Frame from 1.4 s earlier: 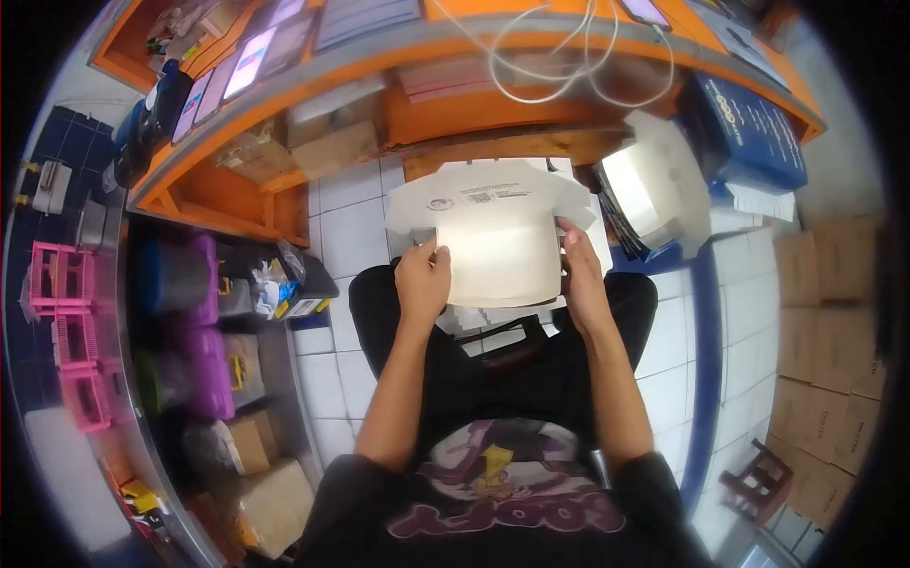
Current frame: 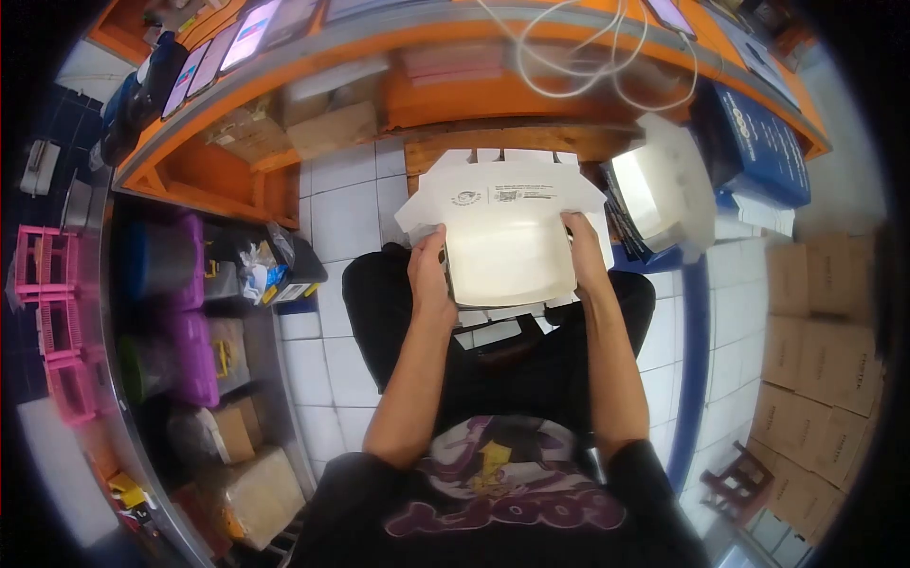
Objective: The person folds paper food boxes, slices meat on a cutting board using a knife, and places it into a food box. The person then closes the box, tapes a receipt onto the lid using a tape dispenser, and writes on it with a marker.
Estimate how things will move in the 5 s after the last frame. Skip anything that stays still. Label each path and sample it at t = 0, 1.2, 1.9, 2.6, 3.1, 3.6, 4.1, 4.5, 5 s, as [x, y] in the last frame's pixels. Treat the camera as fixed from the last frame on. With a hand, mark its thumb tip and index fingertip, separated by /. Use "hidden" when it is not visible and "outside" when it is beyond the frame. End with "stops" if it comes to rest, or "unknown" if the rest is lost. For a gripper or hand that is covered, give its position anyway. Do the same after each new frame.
stack of nested paper food boxes: [506, 248] [511, 242] [509, 240] [509, 240] [509, 240] [513, 270] [516, 301] stops
blue and white paper food box: [660, 192] [660, 192] [668, 187] [531, 238] [511, 234] [505, 240] [508, 239] [507, 242] [511, 247]
left hand: [443, 228]/[446, 226] [472, 249]/[451, 231] [411, 268]/[417, 253] [460, 227]/[443, 203] [456, 224]/[446, 220] [429, 224]/[445, 221] [435, 221]/[447, 226] [432, 224]/[444, 231] [440, 231]/[447, 236]
right hand: [563, 216]/[549, 217] [557, 274]/[561, 223] [642, 234]/[643, 224] [637, 301]/[682, 239] [584, 205]/[561, 193] [573, 209]/[565, 198] [570, 205]/[559, 206] [566, 207]/[557, 214] [564, 213]/[557, 220]

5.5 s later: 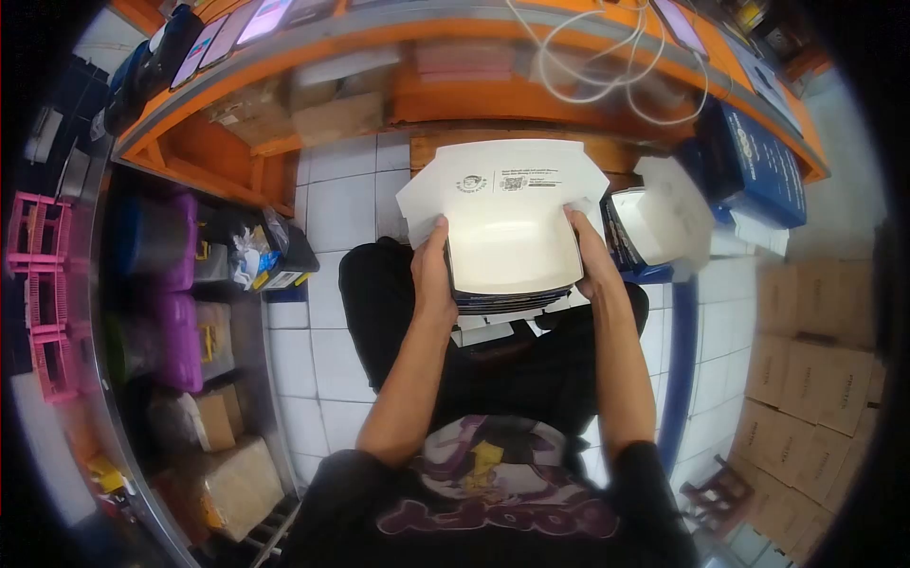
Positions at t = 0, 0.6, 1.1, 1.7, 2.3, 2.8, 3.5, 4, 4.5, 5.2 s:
stack of nested paper food boxes: [512, 295] [516, 289] [516, 274] [515, 270] [516, 255] [526, 262] [526, 262] [526, 262] [525, 268] [521, 273]
blue and white paper food box: [509, 236] [516, 232] [516, 223] [519, 220] [523, 208] [538, 207] hidden hidden hidden hidden
blue and white paper food box: [660, 220] [660, 220] [660, 220] [660, 220] [671, 224] [680, 281] [536, 176] [528, 184] [527, 203] [526, 208]
left hand: [446, 220]/[454, 225] [451, 210]/[451, 218] [458, 226]/[459, 213] [483, 259]/[461, 213] [472, 242]/[444, 214] [534, 248]/[531, 228] [482, 216]/[479, 200] [463, 200]/[461, 192] [453, 201]/[464, 187] [449, 194]/[458, 189]
right hand: [568, 209]/[548, 216] [568, 204]/[555, 209] [574, 245]/[563, 216] [572, 254]/[564, 212] [647, 269]/[652, 268] [644, 335]/[647, 335] [641, 245]/[651, 189] [636, 178]/[600, 171] [586, 182]/[574, 186] [576, 180]/[567, 180]

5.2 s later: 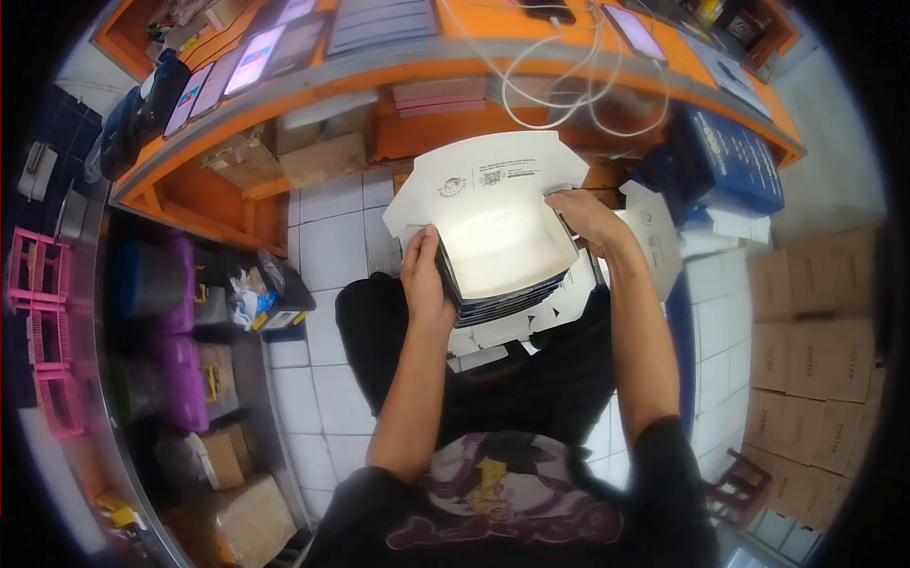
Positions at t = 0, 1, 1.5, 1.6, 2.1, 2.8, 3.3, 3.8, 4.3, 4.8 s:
stack of nested paper food boxes: [505, 295] [502, 297] [503, 278] [503, 276] [502, 271] [507, 276] [507, 289] [511, 283] [506, 271] [499, 271]
blue and white paper food box: [502, 234] [500, 237] [506, 229] [506, 223] [502, 214] [501, 225] hidden hidden hidden hidden
blue and white paper food box: [648, 234] [648, 234] [648, 234] [648, 234] [632, 244] [631, 276] [535, 194] [495, 212] [497, 217] [489, 222]
left hand: [429, 228]/[438, 223] [434, 226]/[447, 228] [426, 225]/[441, 216] [438, 227]/[444, 219] [439, 226]/[435, 221] [442, 247]/[445, 234] [432, 239]/[443, 249] [448, 255]/[431, 236] [429, 239]/[427, 226] [414, 236]/[424, 233]
right hand: [548, 202]/[541, 202] [545, 204]/[530, 211] [556, 210]/[544, 207] [551, 222]/[549, 208] [629, 263]/[641, 266] [664, 292]/[667, 283] [610, 180]/[592, 167] [554, 184]/[542, 191] [553, 197]/[536, 204] [539, 188]/[526, 195]

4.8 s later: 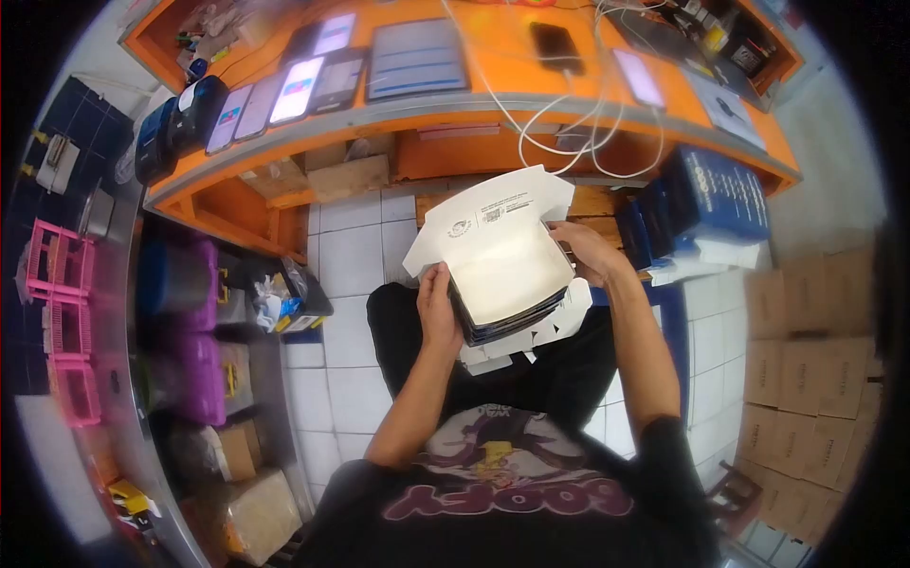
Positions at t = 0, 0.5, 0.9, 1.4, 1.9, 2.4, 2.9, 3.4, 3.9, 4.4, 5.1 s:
stack of nested paper food boxes: [509, 295] [514, 286] [509, 284] [506, 281] [507, 285] [507, 281] [509, 287] [500, 281] [628, 267] [621, 231] [635, 236]
blue and white paper food box: [505, 261] [511, 263] [508, 263] [503, 257] [504, 258] [501, 256] [501, 260] [499, 253] [639, 260] [639, 225] [650, 232]
left hand: [442, 265]/[450, 261] [449, 260]/[456, 261] [444, 258]/[450, 258] [440, 255]/[446, 250] [444, 253]/[450, 252] [441, 249]/[440, 259] [446, 253]/[449, 267] [450, 288]/[464, 282] [577, 249]/[581, 240] [595, 193]/[596, 199] [656, 278]/[649, 271]
right hand: [545, 228]/[534, 232] [550, 227]/[538, 224] [548, 233]/[541, 226] [547, 226]/[542, 221] [541, 228]/[531, 230] [538, 217]/[524, 221] [535, 226]/[528, 230] [555, 254]/[539, 260] [678, 307]/[656, 288] [634, 279]/[660, 266] [620, 270]/[661, 268]

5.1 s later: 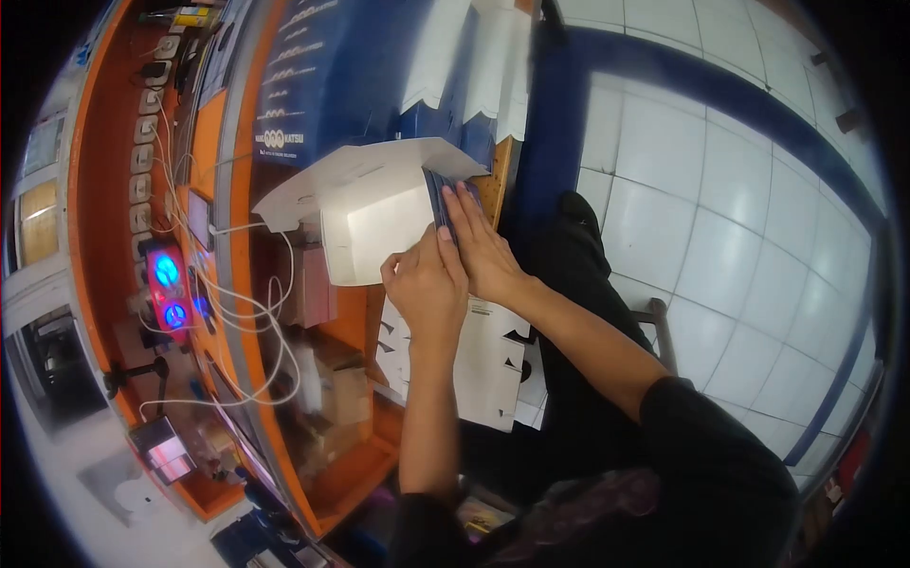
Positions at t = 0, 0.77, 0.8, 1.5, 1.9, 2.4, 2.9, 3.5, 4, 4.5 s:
blue and white paper food box: [375, 220] [343, 231] stops
foldable paper food box blank: [476, 362] [454, 358] [452, 361] [432, 383] [427, 389] [410, 403] [408, 412] [409, 421] [405, 430] [432, 420]
left hand: [444, 236]/[438, 232] [481, 410]/[476, 413] [482, 411]/[475, 412] [445, 435]/[438, 432] [443, 438]/[441, 430] [428, 447]/[422, 448] [427, 454]/[425, 455] [421, 459]/[419, 458] [431, 467]/[430, 468] [475, 476]/[468, 472]
right hand: [441, 264]/[449, 187] [483, 329]/[484, 286] [482, 334]/[482, 290] [485, 408]/[453, 396] [469, 407]/[455, 398] [442, 410]/[445, 404] [439, 434]/[437, 429] [448, 427]/[438, 423] [441, 445]/[430, 443] [475, 418]/[463, 394]

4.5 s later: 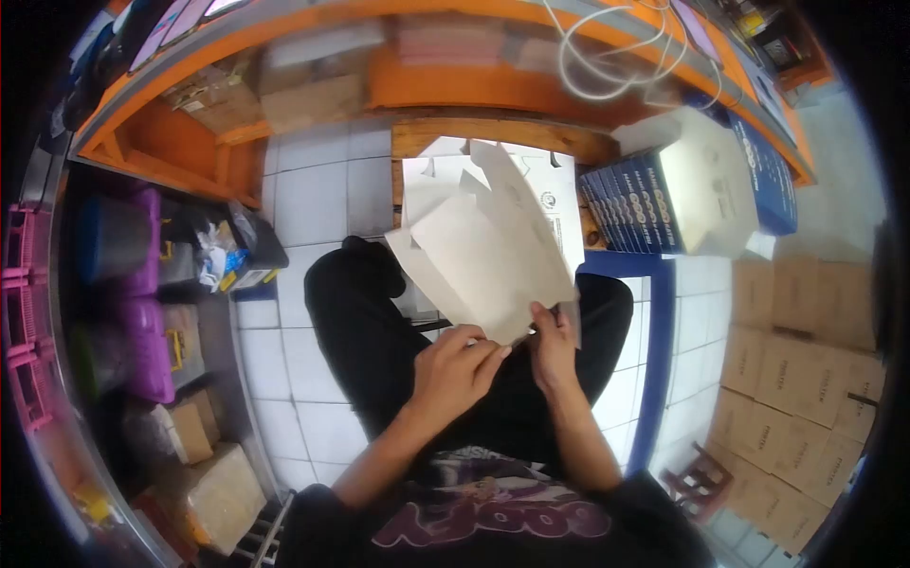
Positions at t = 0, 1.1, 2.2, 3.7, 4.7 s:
foldable paper food box blank: [483, 256] [541, 349] [536, 302] [575, 277] [701, 189]
left hand: [496, 355]/[494, 345] [491, 358]/[482, 322] [512, 351]/[521, 308] [502, 229]/[521, 219] [695, 130]/[680, 139]
right hand: [531, 309]/[537, 283] [502, 349]/[502, 325] [538, 302]/[514, 306] [671, 377]/[696, 340] [731, 230]/[717, 228]

